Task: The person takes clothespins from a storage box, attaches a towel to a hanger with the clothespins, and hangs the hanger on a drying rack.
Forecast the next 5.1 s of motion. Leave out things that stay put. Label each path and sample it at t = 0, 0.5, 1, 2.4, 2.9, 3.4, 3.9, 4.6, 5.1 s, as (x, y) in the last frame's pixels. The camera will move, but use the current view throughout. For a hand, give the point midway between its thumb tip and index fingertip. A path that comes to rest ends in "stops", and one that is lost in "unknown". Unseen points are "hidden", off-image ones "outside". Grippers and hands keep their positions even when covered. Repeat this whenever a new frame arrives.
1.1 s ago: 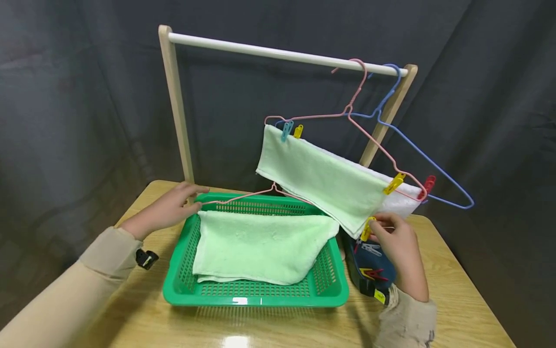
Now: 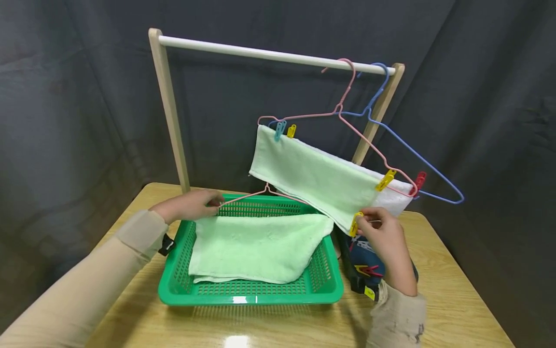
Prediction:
pink wire hanger: (266, 190) (261, 194) (257, 192) (253, 151) (253, 144) (251, 145) (261, 159) (266, 160) (269, 159)
light green towel: (255, 248) (255, 251) (254, 251) (260, 225) (271, 228) (276, 230) (261, 229) (258, 230) (256, 229)
yellow clothespin: (355, 224) (354, 224) (354, 224) (377, 206) (382, 204) (389, 204) (383, 204) (368, 207) (361, 211)
left hand: (224, 207) (221, 218) (215, 220) (193, 184) (196, 182) (201, 189) (201, 188) (202, 185) (204, 184)
right hand: (365, 215) (363, 215) (362, 215) (394, 198) (401, 200) (409, 201) (401, 201) (384, 204) (378, 209)

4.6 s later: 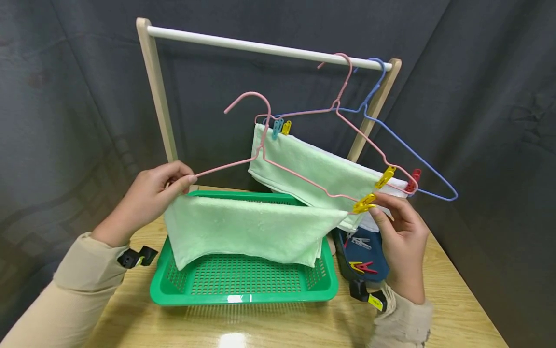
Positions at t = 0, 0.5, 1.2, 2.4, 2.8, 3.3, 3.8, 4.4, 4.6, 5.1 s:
pink wire hanger: (261, 157) (264, 156) (264, 156) (270, 154) (272, 155) (278, 162) (276, 160) (274, 157) stops
yellow clothespin: (364, 205) (358, 209) (349, 212) (346, 205) stops
right hand: (380, 201) (374, 207) (365, 209) (357, 205) (357, 203) (351, 205) (356, 199) (363, 199) (367, 200) (367, 209)

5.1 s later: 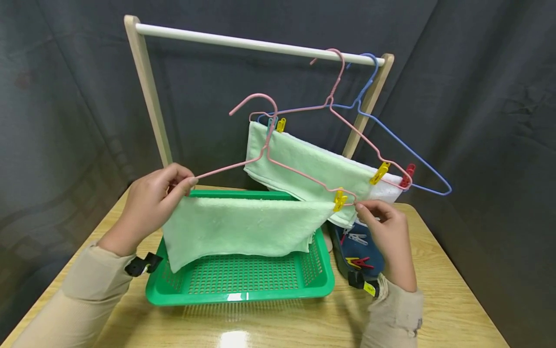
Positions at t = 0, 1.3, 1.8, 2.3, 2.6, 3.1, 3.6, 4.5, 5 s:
pink wire hanger: (265, 157) (271, 163) (270, 163) (268, 160) (267, 156) (272, 166) (274, 153) (279, 142) (277, 141)
light green towel: (242, 229) (243, 232) (242, 233) (245, 230) (245, 228) (243, 220) (242, 226) (250, 214) (249, 215)
yellow clothespin: (340, 200) (341, 213) (342, 214) (344, 205) (342, 196) (337, 191) (335, 194) (347, 177) (344, 178)
left hand: (194, 182) (200, 184) (199, 185) (198, 185) (198, 186) (196, 187) (183, 183) (185, 178) (184, 178)
right hand: (362, 205) (371, 223) (365, 229) (364, 236) (368, 241) (371, 247) (371, 248) (377, 236) (377, 237)

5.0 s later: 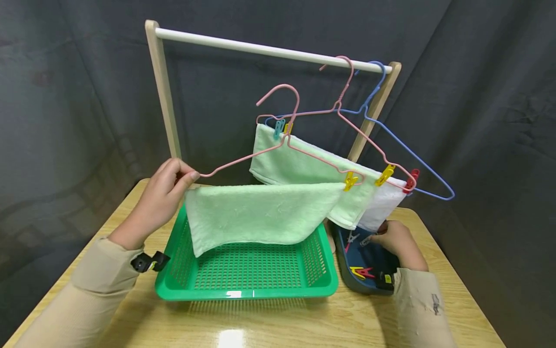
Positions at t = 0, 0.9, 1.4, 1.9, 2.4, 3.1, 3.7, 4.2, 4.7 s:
pink wire hanger: (286, 144) (286, 146) (291, 146) (295, 145) (313, 131) (344, 139) (348, 143) stops
light green towel: (258, 215) (257, 215) (260, 215) (264, 215) (281, 210) (301, 216) (304, 218) (297, 220) (293, 224)
yellow clothespin: (350, 181) (347, 183) (352, 183) (358, 183) (385, 176) (414, 189) (415, 192) (411, 191) (411, 192)
gray clothespin: (366, 241) (364, 236) (350, 227) (335, 216) (330, 192) (308, 184) (290, 183) (273, 185) (264, 186)
left hand: (196, 177) (196, 177) (200, 178) (202, 176) (211, 168) (238, 172) (244, 173) stops
right hand: (380, 238) (377, 234) (362, 223) (343, 210) (343, 190) (320, 181) (300, 181) (284, 188) (273, 191)

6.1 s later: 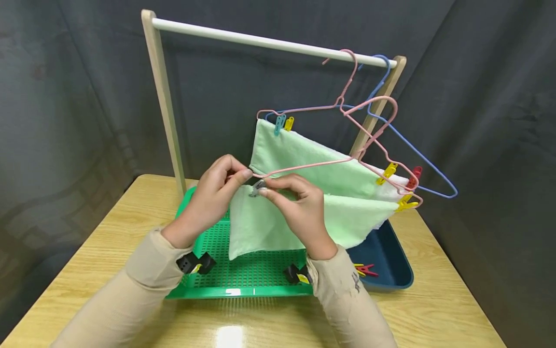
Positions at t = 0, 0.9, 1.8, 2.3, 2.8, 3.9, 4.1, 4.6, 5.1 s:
pink wire hanger: (358, 159) (356, 171) (345, 165) (328, 157) (313, 153) (303, 156) (303, 156) (309, 151) (316, 143)
light green towel: (290, 228) (292, 233) (289, 233) (284, 229) (280, 228) (277, 232) (278, 230) (280, 225) (289, 216)
yellow clothespin: (406, 203) (395, 213) (400, 215) (394, 209) (381, 205) (378, 211) (379, 210) (384, 205) (390, 204)
gray clothespin: (257, 189) (256, 191) (247, 191) (233, 189) (222, 189) (216, 197) (216, 196) (221, 187) (230, 175)
left hand: (250, 176) (253, 181) (239, 180) (225, 176) (213, 175) (207, 183) (207, 184) (196, 180) (177, 189)
right hand: (264, 188) (260, 186) (253, 188) (274, 186) (306, 177) (320, 167) (320, 166) (328, 160) (334, 155)

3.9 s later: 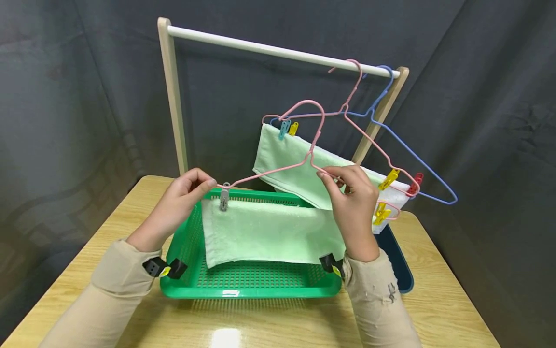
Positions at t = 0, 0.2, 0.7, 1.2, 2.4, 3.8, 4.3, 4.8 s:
pink wire hanger: (309, 160) (309, 160) (315, 155) (322, 148) (329, 131) (323, 100) (321, 103) (316, 110)
light green towel: (283, 233) (284, 232) (286, 226) (295, 218) (298, 203) (298, 174) (298, 174) (296, 178)
yellow clothespin: (381, 215) (382, 213) (388, 209) (393, 207) (397, 200) (385, 181) (382, 180) (378, 185)
gray clothespin: (224, 198) (225, 197) (229, 188) (239, 177) (247, 156) (257, 118) (258, 120) (256, 130)
left hand: (216, 184) (216, 185) (205, 181) (185, 190) (190, 215) stops
right hand: (325, 171) (325, 170) (333, 165) (339, 159) (345, 141) (347, 118) (345, 120) (339, 126)

